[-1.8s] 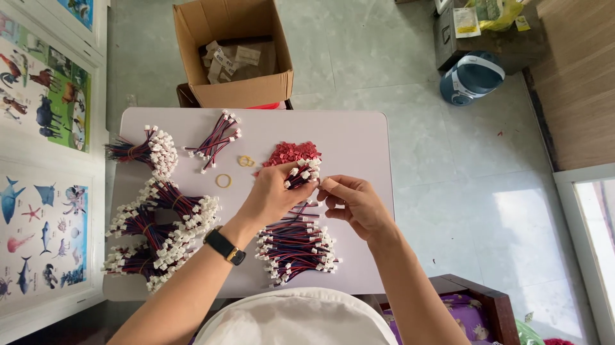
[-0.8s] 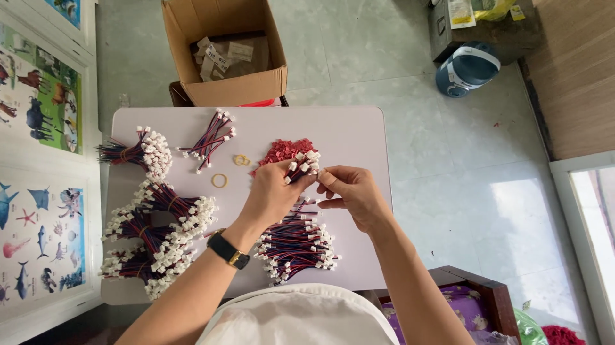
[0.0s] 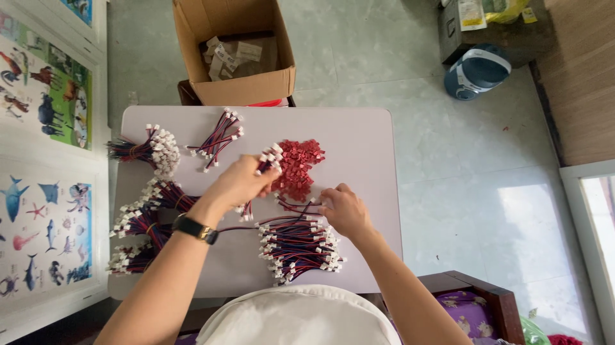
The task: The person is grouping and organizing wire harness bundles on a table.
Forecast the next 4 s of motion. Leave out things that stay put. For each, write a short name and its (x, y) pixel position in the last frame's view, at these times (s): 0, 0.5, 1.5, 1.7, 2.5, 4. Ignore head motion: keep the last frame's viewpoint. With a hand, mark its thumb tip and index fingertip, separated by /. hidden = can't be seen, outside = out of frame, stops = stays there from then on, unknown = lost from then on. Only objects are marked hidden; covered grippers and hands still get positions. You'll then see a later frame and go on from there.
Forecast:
thick bundle of red-blue wires with white connectors: (263, 168) (277, 178) (282, 170) (290, 174) (294, 179) (315, 179)
single red-blue wire with white connectors: (299, 205) (296, 207) (290, 195) hidden hidden hidden
left hand: (277, 174)/(272, 186) (282, 185)/(272, 183) (296, 179)/(289, 186) (302, 183)/(294, 190) (309, 185)/(300, 194) (328, 188)/(316, 192)
right hand: (321, 210)/(322, 198) (317, 213)/(320, 207) (305, 182)/(299, 188) (313, 176)/(308, 179) (314, 181)/(310, 184) (334, 184)/(331, 187)

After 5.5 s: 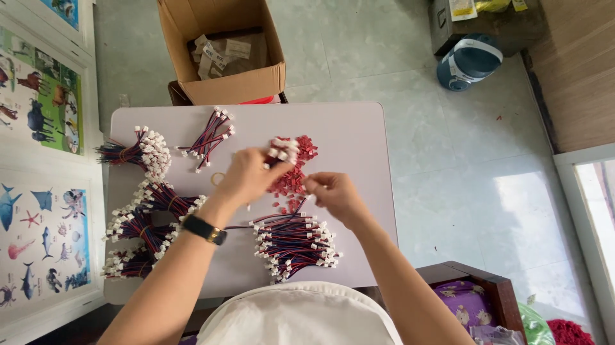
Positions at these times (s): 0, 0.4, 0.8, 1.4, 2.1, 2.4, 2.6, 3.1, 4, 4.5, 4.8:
thick bundle of red-blue wires with white connectors: (275, 158) (280, 198) (264, 176) (299, 187) (299, 177) (296, 176) (300, 177) (302, 177) (326, 173) (320, 170) (318, 164)
left hand: (296, 166)/(272, 175) (273, 204)/(268, 203) (286, 186)/(268, 196) (308, 194)/(304, 200) (316, 193)/(301, 198) (314, 193)/(302, 195) (316, 187)/(306, 194) (316, 184)/(304, 194) (317, 183)/(312, 178) (317, 186)/(307, 175) (323, 183)/(313, 183)
right hand: (307, 180)/(303, 183) (314, 202)/(305, 199) (319, 198)/(317, 193) (318, 190)/(315, 191) (326, 180)/(322, 174) (324, 180)/(322, 186) (327, 178)/(322, 185) (325, 176)/(321, 182) (330, 212)/(328, 208) (333, 194)/(331, 195) (336, 188)/(332, 192)

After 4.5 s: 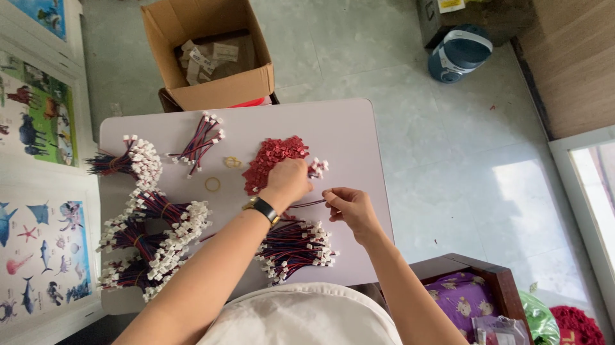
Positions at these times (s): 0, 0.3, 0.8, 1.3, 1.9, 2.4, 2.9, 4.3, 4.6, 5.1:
thick bundle of red-blue wires with white connectors: (312, 171) (309, 165) (293, 164) (292, 173) (267, 169) (280, 197) (293, 184) (279, 178) (279, 189) (273, 187)
left hand: (311, 187)/(300, 177) (315, 184)/(305, 184) (313, 181)/(300, 185) (307, 187)/(291, 198) (283, 179)/(273, 191) (284, 207)/(276, 205) (295, 186)/(295, 182) (304, 186)/(289, 195) (296, 202)/(293, 197) (284, 201)/(284, 197)
right hand: (325, 195)/(324, 196) (328, 189)/(324, 193) (319, 185)/(316, 181) (317, 180)/(313, 186) (296, 189)/(299, 181) (307, 188)/(307, 185) (307, 175)/(301, 179) (302, 181)/(300, 186) (302, 193)/(301, 199) (295, 192)/(291, 199)

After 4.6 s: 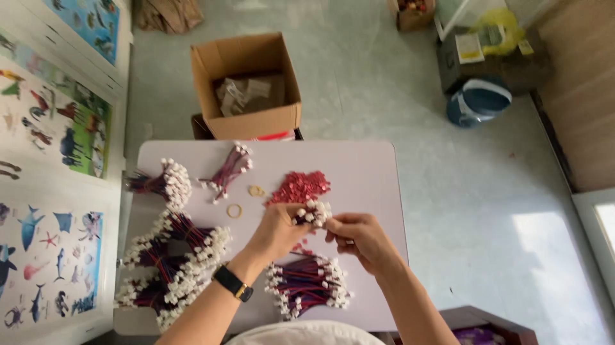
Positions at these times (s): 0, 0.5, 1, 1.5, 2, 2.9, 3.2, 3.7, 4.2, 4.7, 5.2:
thick bundle of red-blue wires with white connectors: (307, 216) (300, 213) (224, 155) (222, 169) stops
small bunch of red-blue wires with white connectors: hidden (298, 254) (297, 250) (296, 258) (311, 248) (317, 244) (314, 230) (317, 230) (317, 229) (339, 226) (344, 223)
pile of small red plastic clips: (300, 189) (300, 189) (300, 189) (291, 194) (294, 196) (310, 197) stops
left hand: (321, 230)/(319, 225) (310, 228)/(310, 224) (227, 170)/(215, 150) (308, 217)/(306, 180) (325, 197)/(324, 196) (336, 228)/(343, 229) (327, 238)/(332, 231) (334, 237)/(338, 236) (327, 243)/(324, 226) (335, 229)/(334, 228) (344, 224)/(339, 230)
right hand: (328, 222)/(325, 227) (320, 220)/(316, 226) (323, 256)/(322, 252) (322, 259)/(318, 256) (330, 247)/(324, 245) (340, 231)/(336, 229) (337, 231)/(334, 211) (338, 230)/(331, 234) (330, 286)/(333, 269) (341, 276)/(339, 275) (364, 260)/(358, 258)

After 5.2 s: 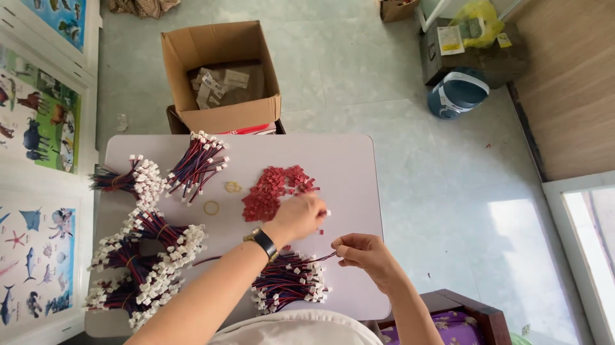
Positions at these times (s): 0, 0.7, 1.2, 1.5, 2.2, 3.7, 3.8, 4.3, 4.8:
small bunch of red-blue wires with white connectors: (321, 213) (310, 200) (302, 218) (298, 213) (296, 215) (300, 211) (300, 208) (282, 219) (281, 224)
single red-blue wire with white connectors: (315, 260) (316, 225) (316, 228) hidden hidden hidden hidden hidden hidden
left hand: (321, 213)/(316, 220) (324, 207)/(327, 207) (314, 222)/(318, 218) (306, 222)/(310, 215) (304, 221)/(309, 213) (307, 213)/(314, 211) (307, 209)/(314, 210) (296, 225)/(292, 220) (282, 223)/(280, 225)
right hand: (340, 250)/(334, 247) (337, 216)/(328, 215) (325, 220)/(320, 223) (319, 218)/(319, 213) (320, 217)/(316, 220) (316, 207)/(313, 213) (318, 205)/(314, 211) (297, 253)/(304, 253) (306, 265)/(307, 262)

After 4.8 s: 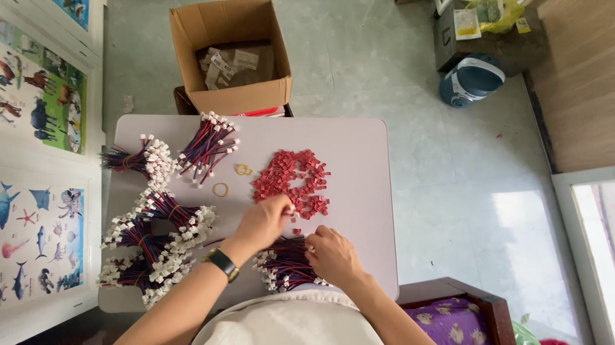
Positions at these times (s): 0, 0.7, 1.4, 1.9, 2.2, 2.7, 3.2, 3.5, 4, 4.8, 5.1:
small bunch of red-blue wires with white connectors: (286, 211) (286, 220) (288, 224) (292, 212) (296, 208) (298, 218) (295, 212) (291, 203) (300, 198) stops
single red-blue wire with white connectors: hidden hidden hidden hidden hidden hidden (301, 228) (300, 224) (311, 209) hidden hidden
left hand: (287, 211)/(286, 213) (298, 228)/(296, 229) (300, 231)/(302, 223) (310, 216)/(309, 221) (300, 211)/(306, 210) (294, 223)/(295, 218) (291, 217)/(291, 213) (291, 208)/(291, 208) (314, 200)/(313, 206) (316, 208)/(311, 208) (319, 207)/(311, 213)
right hand: (311, 253)/(312, 250) (307, 246)/(309, 243) (306, 226)/(306, 228) (314, 211)/(309, 215) (309, 227)/(313, 227) (319, 255)/(321, 239) (316, 235)/(317, 232) (320, 227)/(319, 219) (316, 205)/(313, 207) (319, 202)/(314, 206) (321, 198)/(315, 202)

